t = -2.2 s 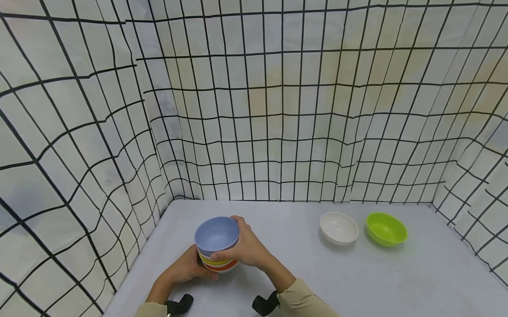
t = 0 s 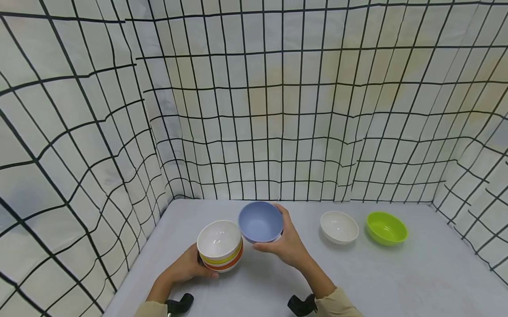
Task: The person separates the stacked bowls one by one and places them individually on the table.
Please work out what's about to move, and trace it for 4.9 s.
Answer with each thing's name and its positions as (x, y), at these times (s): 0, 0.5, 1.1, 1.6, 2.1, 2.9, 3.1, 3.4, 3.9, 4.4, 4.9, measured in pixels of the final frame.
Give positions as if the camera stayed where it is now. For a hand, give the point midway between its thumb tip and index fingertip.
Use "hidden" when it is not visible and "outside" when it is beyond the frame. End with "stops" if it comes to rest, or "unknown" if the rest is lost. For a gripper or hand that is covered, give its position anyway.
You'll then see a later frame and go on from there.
blue bowl: (260, 223) (277, 226) (286, 227) (294, 228) stops
right hand: (253, 223) (270, 226) (280, 227) (288, 227) stops

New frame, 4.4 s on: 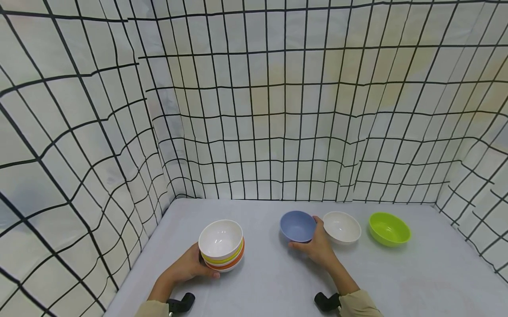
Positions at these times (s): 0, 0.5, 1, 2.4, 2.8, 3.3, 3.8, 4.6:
right hand: (292, 228) (292, 227) (292, 222) (233, 236) (220, 237) (215, 237) stops

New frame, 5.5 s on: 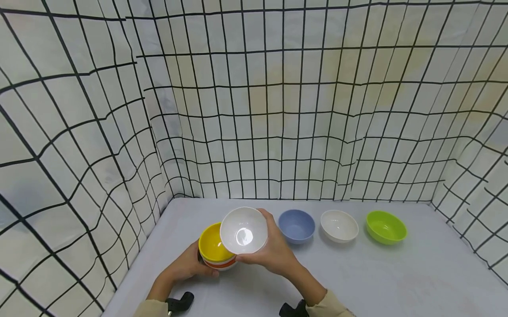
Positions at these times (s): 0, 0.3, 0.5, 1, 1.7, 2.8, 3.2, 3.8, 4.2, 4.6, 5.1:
large white bowl: (244, 231) (258, 234) (270, 239) (298, 246) (336, 249) (390, 258) (400, 262) (410, 263) stops
right hand: (235, 232) (249, 236) (261, 241) (288, 247) (328, 247) (382, 254) (391, 258) (401, 261) stops

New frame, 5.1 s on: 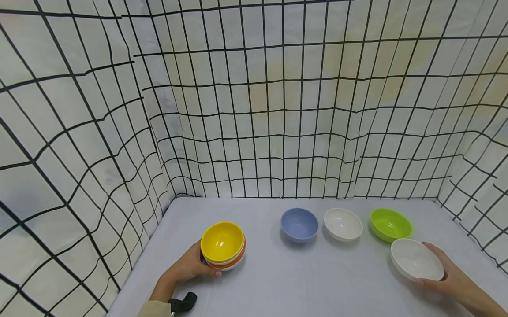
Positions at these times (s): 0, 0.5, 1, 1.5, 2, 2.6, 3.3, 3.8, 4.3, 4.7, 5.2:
right hand: (407, 257) (407, 257) (409, 256) (415, 244) (378, 236) (290, 233) (232, 238) (219, 240) (215, 240) stops

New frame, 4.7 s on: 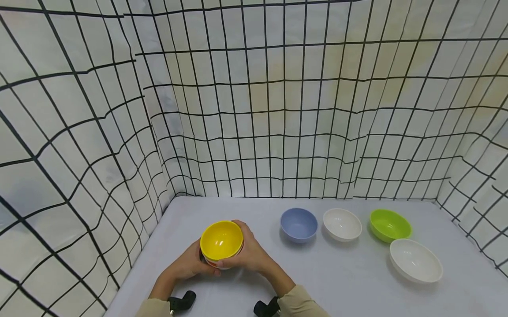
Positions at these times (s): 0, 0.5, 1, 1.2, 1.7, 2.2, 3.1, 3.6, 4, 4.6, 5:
yellow bowl: (221, 240) (221, 240) (222, 241) (221, 240) (222, 238) (226, 230) (245, 217) (267, 210) (278, 226) (308, 245) (329, 256)
right hand: (215, 239) (214, 238) (214, 238) (214, 239) (215, 235) (220, 228) (238, 216) (259, 211) (269, 225) (299, 244) (318, 253)

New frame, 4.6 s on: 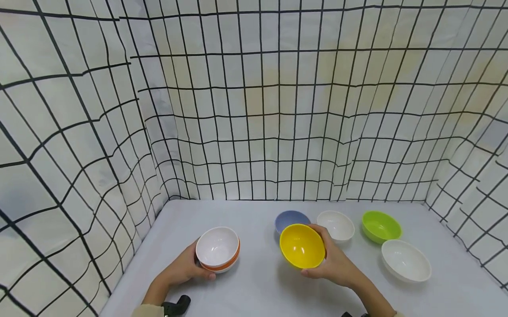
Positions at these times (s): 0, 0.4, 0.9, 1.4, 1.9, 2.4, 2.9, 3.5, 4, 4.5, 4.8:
yellow bowl: (302, 247) (323, 257) (343, 261) (349, 262) stops
right hand: (294, 246) (313, 255) (332, 257) (338, 259) (339, 260) (341, 260) (341, 259) (340, 259) (341, 256) (341, 251) (340, 245)

